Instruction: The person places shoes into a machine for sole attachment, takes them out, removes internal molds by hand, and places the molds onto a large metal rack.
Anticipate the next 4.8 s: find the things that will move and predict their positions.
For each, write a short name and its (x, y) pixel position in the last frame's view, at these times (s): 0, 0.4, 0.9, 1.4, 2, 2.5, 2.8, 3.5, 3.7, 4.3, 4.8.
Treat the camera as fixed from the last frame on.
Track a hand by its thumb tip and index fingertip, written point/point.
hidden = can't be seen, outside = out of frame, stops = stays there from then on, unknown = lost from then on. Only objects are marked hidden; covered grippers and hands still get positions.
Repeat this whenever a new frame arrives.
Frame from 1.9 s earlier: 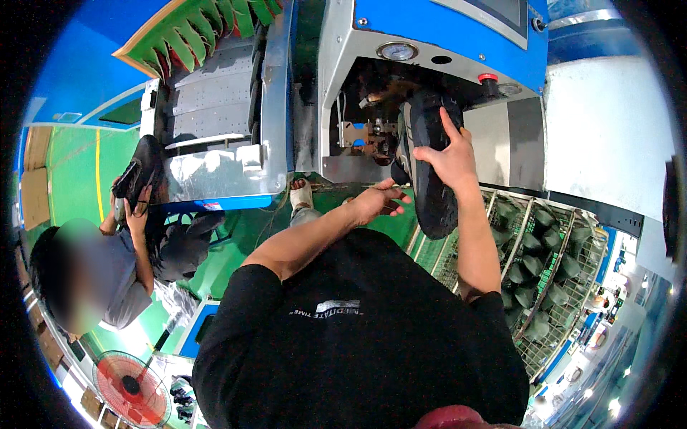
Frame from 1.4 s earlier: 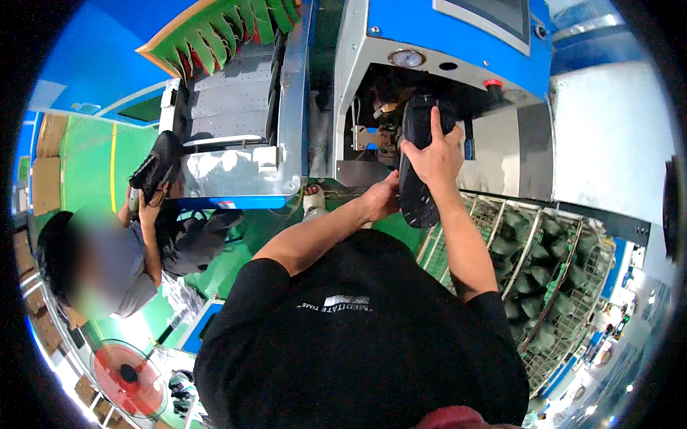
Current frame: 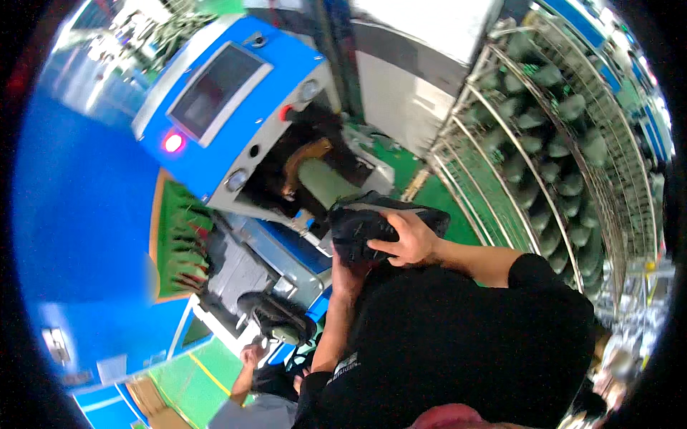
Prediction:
black and grey sneaker: (381, 227) (414, 261) (411, 260) (373, 245) (375, 248) (313, 296) (267, 283) stops
green shoe last: (326, 184) (326, 184) (352, 197) (483, 159) hidden hidden hidden hidden hidden hidden hidden
black and grey sneaker: (277, 316) (277, 316) (277, 316) (277, 316) (277, 316) (277, 316) (277, 316) (270, 314) (279, 318) (313, 309) (404, 195)
green shoe last: hidden hidden hidden hidden hidden (283, 330) (283, 330) (278, 324) (274, 340) (331, 365) (352, 220)
left hand: (339, 242)/(356, 230) (358, 242)/(389, 245) (402, 254)/(387, 257) (335, 260)/(352, 252) (344, 276)/(350, 276) (302, 331)/(300, 316) (309, 290)/(303, 298) (290, 312)/(270, 332) (281, 327)/(274, 335) (304, 358)/(295, 347) (349, 244)/(346, 248)
right hand: (389, 255)/(370, 242) (435, 282)/(408, 264) (368, 212)/(359, 192) (492, 186)/(474, 182) (489, 135)/(478, 129) (426, 202)/(426, 204) (380, 221)/(383, 224) (363, 255)/(360, 244) (370, 248)/(366, 236) (356, 278)/(340, 295) (402, 176)/(371, 157)

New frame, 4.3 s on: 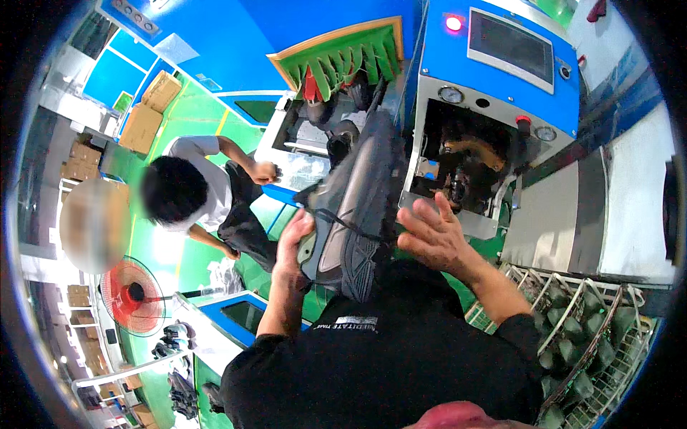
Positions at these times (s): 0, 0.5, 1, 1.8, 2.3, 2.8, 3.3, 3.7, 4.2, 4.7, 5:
black and grey sneaker: (354, 209) (492, 252) (490, 251) (474, 213) (476, 197) (477, 207) (482, 234) (450, 294) (407, 258) (425, 244) (437, 256)
green shoe last: (308, 247) (467, 214) (479, 199) hidden hidden hidden (456, 171) (456, 171) (492, 219) (515, 340) (526, 354)
left hand: (304, 218)/(306, 206) (436, 219)/(426, 218) (440, 258)/(444, 259) (451, 221)/(453, 236) (424, 205)/(427, 215) (417, 214)/(411, 209) (455, 210)/(454, 219) (448, 255)/(441, 288) (415, 249)/(410, 246) (410, 216)/(411, 214) (432, 225)/(431, 230)
right hand: (409, 238)/(398, 230) (510, 243)/(512, 209) (513, 234)/(515, 223) (465, 185)/(490, 159) (467, 175)/(490, 153) (468, 196)/(494, 177) (475, 247)/(504, 233) (458, 308)/(483, 291) (463, 232)/(464, 219) (480, 357)/(483, 339) (511, 351)/(521, 334)

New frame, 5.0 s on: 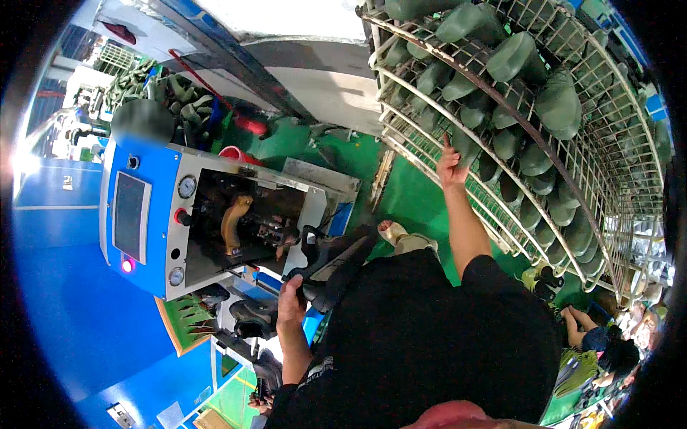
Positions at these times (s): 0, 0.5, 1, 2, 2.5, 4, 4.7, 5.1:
black and grey sneaker: (255, 316) (255, 316) (255, 316) (249, 302) (356, 372) hidden hidden hidden
black and grey sneaker: (335, 266) (320, 288) (277, 326) (261, 328) (354, 394) hidden hidden hidden
black and grey sneaker: (267, 378) (267, 378) (267, 378) (267, 378) (267, 378) (271, 329) (280, 333) (271, 342)
left hand: (297, 278)/(307, 274) (303, 307)/(306, 300) (268, 364)/(273, 348) (277, 312)/(276, 316) (365, 384)/(366, 388) (288, 347)/(281, 356) (276, 369)/(280, 354) (240, 363)/(245, 348)
right hand: (471, 147)/(449, 137) (475, 148)/(468, 152) (393, 156)/(391, 163) (345, 222)/(352, 227) (307, 277)/(315, 273) (367, 226)/(379, 225) (277, 339)/(263, 354) (273, 342)/(225, 347)

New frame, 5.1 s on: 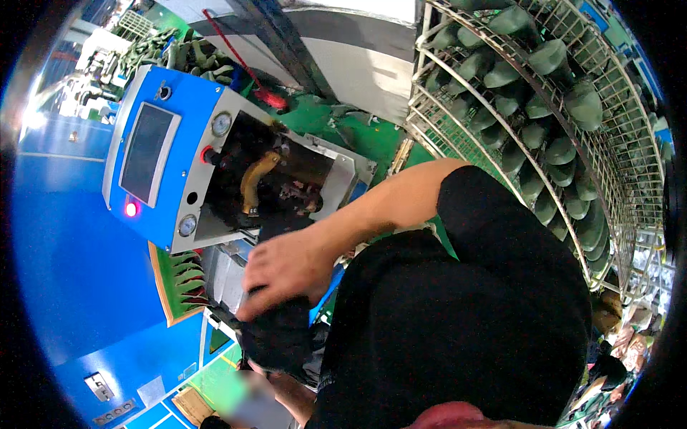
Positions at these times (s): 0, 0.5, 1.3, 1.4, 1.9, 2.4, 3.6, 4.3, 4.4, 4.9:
black and grey sneaker: (279, 316) (380, 209) (297, 201) (299, 203) (299, 195) (295, 197) (381, 256) (329, 254) (333, 253) (382, 232)
green shoe last: hidden (328, 194) hidden hidden hidden hidden (304, 209) (340, 205) (385, 197) (501, 177)
left hand: (244, 338)/(250, 321) (346, 254)/(348, 255) (342, 221)/(343, 212) (342, 217)/(344, 211) (321, 226)/(333, 225) (320, 248)/(332, 244) (354, 252)/(378, 255) (298, 256)/(317, 251) (304, 256)/(319, 253) (357, 221)/(363, 217)
right hand: (296, 308)/(242, 309) (371, 180)/(359, 188) (290, 197)/(267, 159) (291, 202)/(262, 170) (282, 204)/(255, 174) (278, 206)/(252, 179) (382, 229)/(386, 185) (367, 218)/(354, 203) (415, 207)/(401, 201) (510, 191)/(495, 177)

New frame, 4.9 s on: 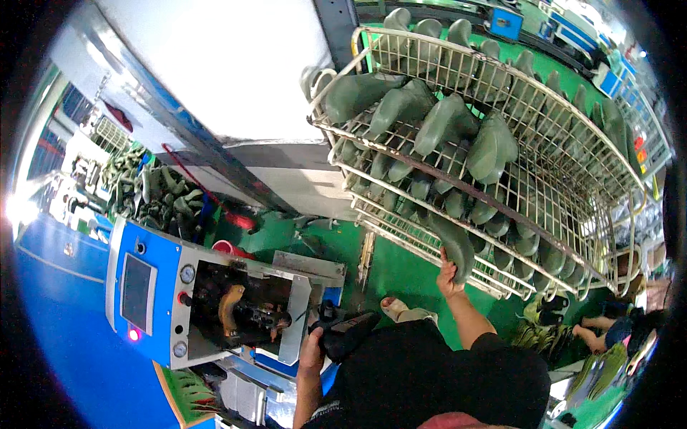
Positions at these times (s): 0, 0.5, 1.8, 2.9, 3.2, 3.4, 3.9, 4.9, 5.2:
black and grey sneaker: (346, 332) (312, 359) (261, 395) (253, 389) stops
black and grey sneaker: outside outside (270, 414) (282, 415) (278, 381) (275, 350) (310, 326) (263, 320) (267, 324)
left hand: (319, 329)/(327, 324) (308, 351)/(317, 349) (282, 426)/outside outside (267, 410)/(281, 397) (254, 391)/(267, 381) (302, 350)/(289, 344) (296, 325)/(304, 317) (300, 323)/(304, 319)
right hand: (465, 256)/(445, 250) (465, 211)/(453, 214) (291, 374)/(283, 364) (274, 399)/(253, 416) (277, 387)/(260, 406) (295, 362)/(243, 337) (303, 297)/(297, 309) (253, 324)/(236, 296) (259, 332)/(234, 309)

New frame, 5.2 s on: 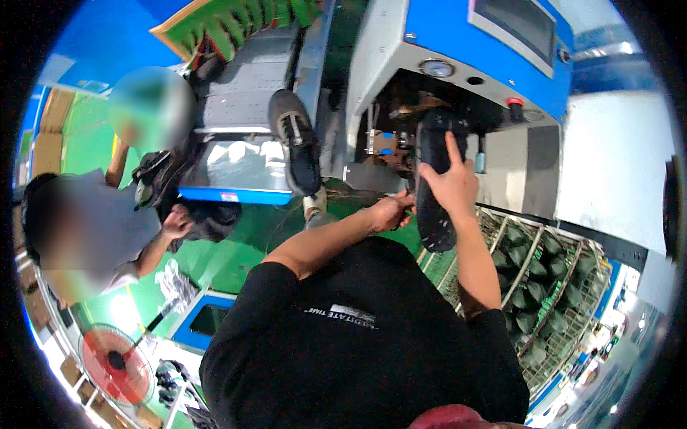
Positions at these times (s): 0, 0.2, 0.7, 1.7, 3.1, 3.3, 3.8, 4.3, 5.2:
black and grey sneaker: (439, 180) (440, 174) (440, 167) (437, 178) (435, 168) (434, 195) (437, 200) (442, 234) (330, 237)
green shoe last: hidden hidden hidden hidden hidden hidden hidden (439, 165) (432, 203)
left hand: (412, 194)/(415, 197) (398, 185)/(405, 191) (379, 189)/(385, 196) (484, 134)/(469, 116) (457, 123)/(440, 114) (453, 147)/(435, 144) (465, 149)/(451, 150) (414, 205)/(414, 203) (315, 223)/(314, 222)
right hand: (424, 166)/(450, 131) (425, 156)/(451, 122) (429, 152)/(453, 121) (423, 173)/(459, 151) (413, 174)/(449, 153) (400, 205)/(432, 180) (411, 206)/(434, 182) (432, 261)/(444, 248) (434, 227)/(430, 208)

